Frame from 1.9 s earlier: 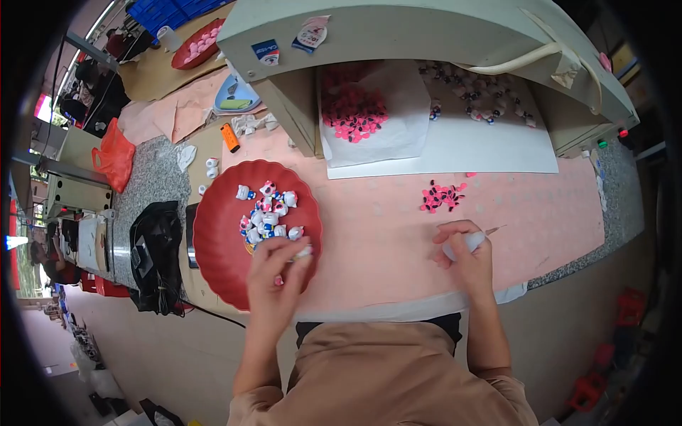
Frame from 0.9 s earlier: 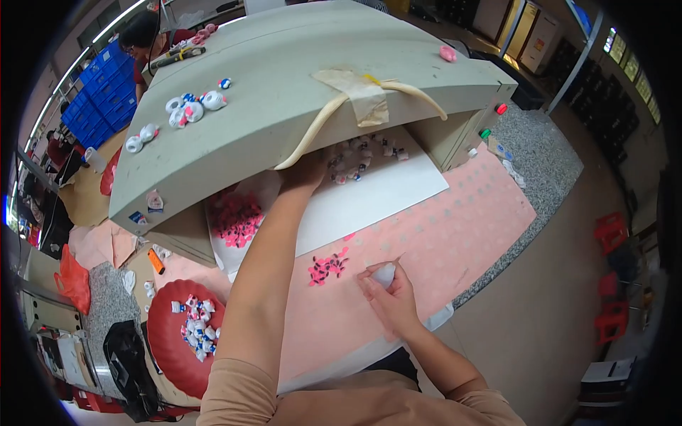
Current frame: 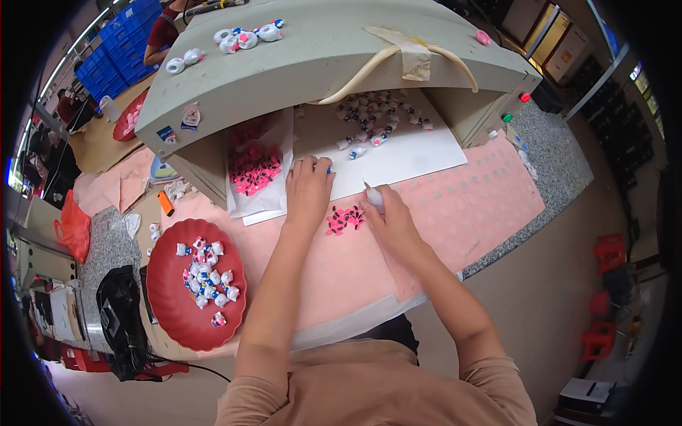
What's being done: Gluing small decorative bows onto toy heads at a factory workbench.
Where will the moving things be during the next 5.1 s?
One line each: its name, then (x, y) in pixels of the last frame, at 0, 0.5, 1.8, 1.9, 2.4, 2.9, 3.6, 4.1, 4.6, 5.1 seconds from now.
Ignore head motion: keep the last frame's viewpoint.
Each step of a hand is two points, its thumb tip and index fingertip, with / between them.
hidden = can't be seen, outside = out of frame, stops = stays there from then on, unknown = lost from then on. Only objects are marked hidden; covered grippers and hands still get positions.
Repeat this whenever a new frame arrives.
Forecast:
small translucent glue bottle: (374, 199) (362, 231) (343, 259) (342, 258) (352, 262) (345, 270) (344, 272) (346, 272) (345, 270) (361, 255)
white and blue cat toy: hidden hidden (319, 271) (318, 272) (296, 259) stops
white and blue cat toy: (328, 170) (333, 214) (309, 221) stops
left hand: (331, 176)/(327, 166) (335, 219)/(335, 209) (309, 273)/(314, 261) (311, 274)/(317, 262) (303, 271)/(295, 247) stops
right hand: (366, 205)/(375, 196) (347, 239)/(354, 228) (345, 264)/(341, 256) (342, 264)/(339, 256) (346, 266)/(353, 252) (336, 274)/(345, 260) (334, 276)/(343, 262) (336, 277)/(346, 262) (336, 273)/(345, 261) (353, 260)/(361, 251)

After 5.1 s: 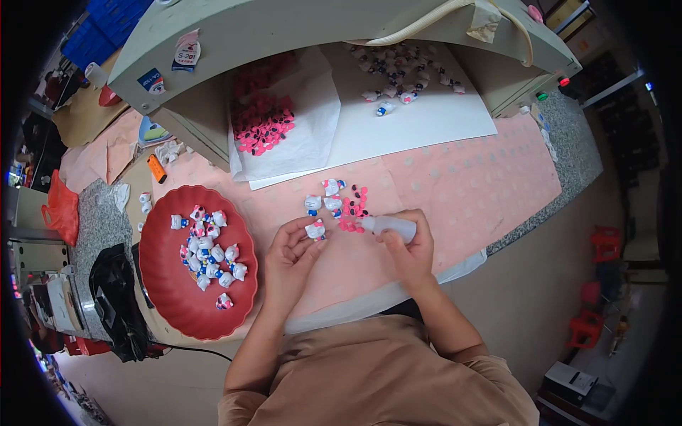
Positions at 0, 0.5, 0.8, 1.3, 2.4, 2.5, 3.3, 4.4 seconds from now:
small translucent glue bottle: (390, 227) (404, 222) (399, 237) (370, 235) (410, 242) (419, 237) (423, 208) (390, 236)
white and blue cat toy: (315, 230) (313, 229) (326, 233) (331, 240) (302, 271) (302, 271) hidden hidden
white and blue cat toy: (313, 203) (313, 203) (313, 203) (313, 203) (313, 203) (313, 203) hidden (313, 237)
tiny pink bow piece: hidden hidden (359, 236) (337, 244) hidden hidden hidden hidden
left hand: (322, 245)/(312, 221) (320, 245)/(310, 221) (330, 250)/(325, 219) (332, 254)/(330, 225) (305, 278)/(304, 256) (279, 276)/(274, 254) (333, 193)/(330, 178) (321, 250)/(312, 220)
right hand: (381, 232)/(389, 222) (396, 224)/(395, 217) (371, 240)/(369, 234) (342, 245)/(350, 241) (373, 248)/(370, 239) (386, 235)/(381, 229) (410, 216)/(410, 198) (384, 238)/(390, 227)

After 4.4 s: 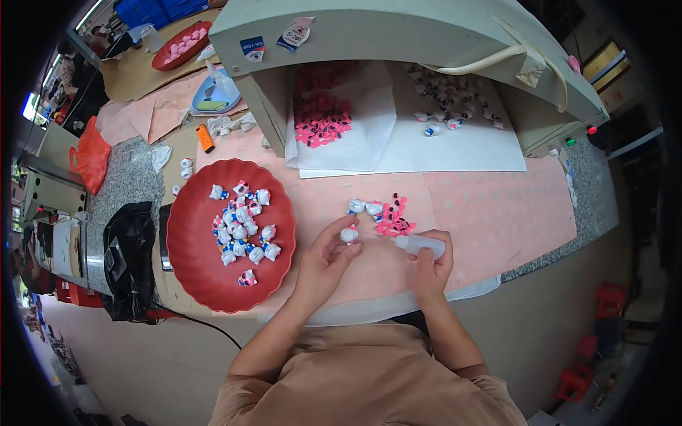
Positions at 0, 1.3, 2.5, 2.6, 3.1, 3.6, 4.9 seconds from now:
small translucent glue bottle: (421, 246) (401, 259) (406, 258) (405, 258) (441, 243) (409, 260) (405, 251)
white and blue cat toy: (350, 234) (354, 238) (351, 237) (351, 236) (350, 234) (364, 242) (373, 251)
tiny pink bow piece: hidden hidden hidden (406, 240) (406, 240) (379, 250) (378, 250)
left hand: (356, 247)/(352, 218) (359, 251)/(357, 225) (354, 251)/(351, 226) (355, 251)/(352, 225) (355, 249)/(349, 221) (365, 257)/(364, 227) (366, 262)/(375, 237)
right hand: (416, 247)/(422, 238) (390, 262)/(402, 249) (394, 258)/(407, 248) (395, 258)/(406, 249) (423, 241)/(433, 234) (386, 258)/(390, 250) (382, 259)/(393, 246)

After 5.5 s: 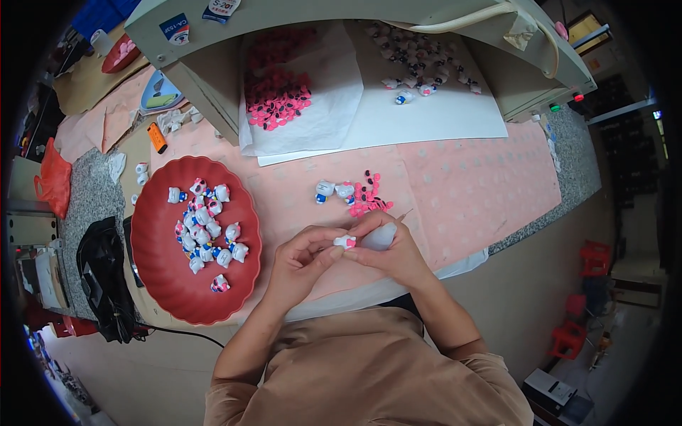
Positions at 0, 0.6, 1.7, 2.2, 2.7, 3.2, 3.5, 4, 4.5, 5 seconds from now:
small translucent glue bottle: (379, 236) (420, 220) (389, 238) (384, 240) (388, 242) (389, 239) (389, 241) (419, 214) (411, 220) (390, 234)
white and blue cat toy: (345, 243) (229, 235) (229, 220) stops
white and blue cat toy: (324, 190) (324, 190) (328, 217) (330, 220) (330, 220) (330, 220) (330, 220) (325, 214) (332, 218) (343, 224)
tiny pink bow piece: (351, 243) (237, 229) hidden hidden hidden hidden hidden hidden hidden hidden
tiny pink bow piece: hidden hidden hidden hidden hidden hidden hidden hidden (388, 211) (350, 232)
left hand: (337, 252)/(341, 233) (243, 253)/(233, 229) (337, 232)/(329, 204) (339, 233)/(332, 206) (337, 234)/(326, 210) (336, 234)/(325, 212) (336, 233)/(325, 211) (333, 231)/(324, 204) (337, 234)/(331, 203) (343, 239)/(339, 211)
right hand: (349, 253)/(354, 236) (398, 218)/(394, 209) (376, 241)/(388, 228) (370, 243)/(385, 230) (375, 242)/(389, 232) (376, 241)/(390, 233) (378, 240)/(390, 233) (404, 213)/(408, 202) (396, 223)/(394, 211) (362, 237)/(361, 229)

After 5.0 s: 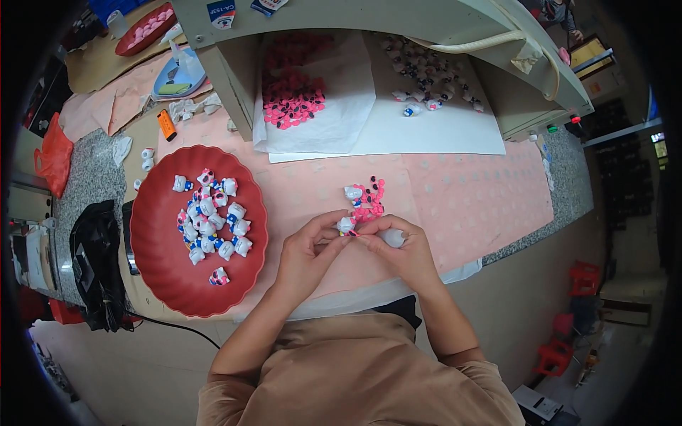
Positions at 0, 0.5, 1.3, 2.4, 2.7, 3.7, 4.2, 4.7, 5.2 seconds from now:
small translucent glue bottle: (392, 237) (390, 230) (382, 239) (418, 218) (412, 219) (394, 238) (387, 240) stops
white and blue cat toy: (346, 226) (351, 231) (347, 241) (168, 260) stops
white and blue cat toy: (354, 193) (354, 193) (354, 193) (347, 189) (342, 196) (327, 219) stops
left hand: (345, 241)/(344, 213) (347, 244)/(351, 215) (340, 245)/(348, 229) (346, 201)/(348, 175) (350, 204)/(355, 187) (332, 235)/(325, 207) stops
right hand: (365, 239)/(365, 232) (363, 238)/(373, 226) (352, 251)/(358, 234) (415, 222)/(414, 209) (411, 222)/(410, 214) (392, 237)/(397, 230) (378, 241)/(387, 231) stops

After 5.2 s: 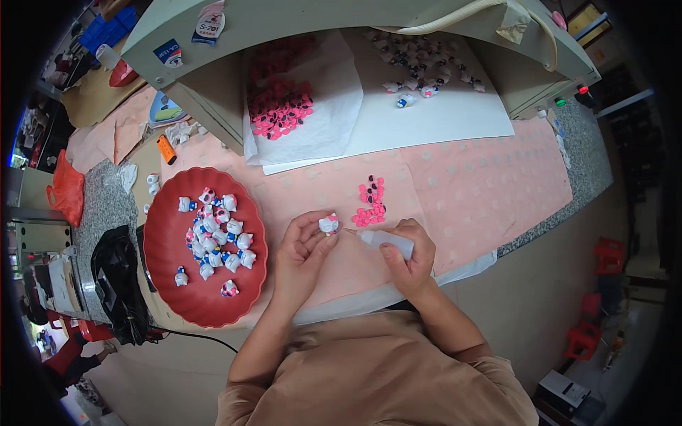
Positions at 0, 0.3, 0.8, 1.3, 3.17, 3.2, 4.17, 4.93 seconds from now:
small translucent glue bottle: (388, 243) (387, 243) (390, 235) (389, 228) (382, 230) (381, 230) (376, 235) (418, 214)
white and blue cat toy: (328, 224) (329, 226) (327, 223) (322, 220) (343, 233) (342, 233) (340, 241) hidden
left hand: (333, 240)/(325, 215) (333, 241)/(326, 217) (331, 238)/(322, 215) (326, 235)/(317, 212) (341, 249)/(339, 218) (341, 249)/(339, 218) (332, 251)/(337, 232) (332, 228)/(333, 215)
right hand: (378, 246)/(388, 235) (377, 244)/(386, 234) (385, 236)/(391, 226) (386, 233)/(384, 218) (355, 238)/(361, 234) (354, 239)/(361, 235) (345, 249)/(349, 237) (402, 219)/(416, 206)

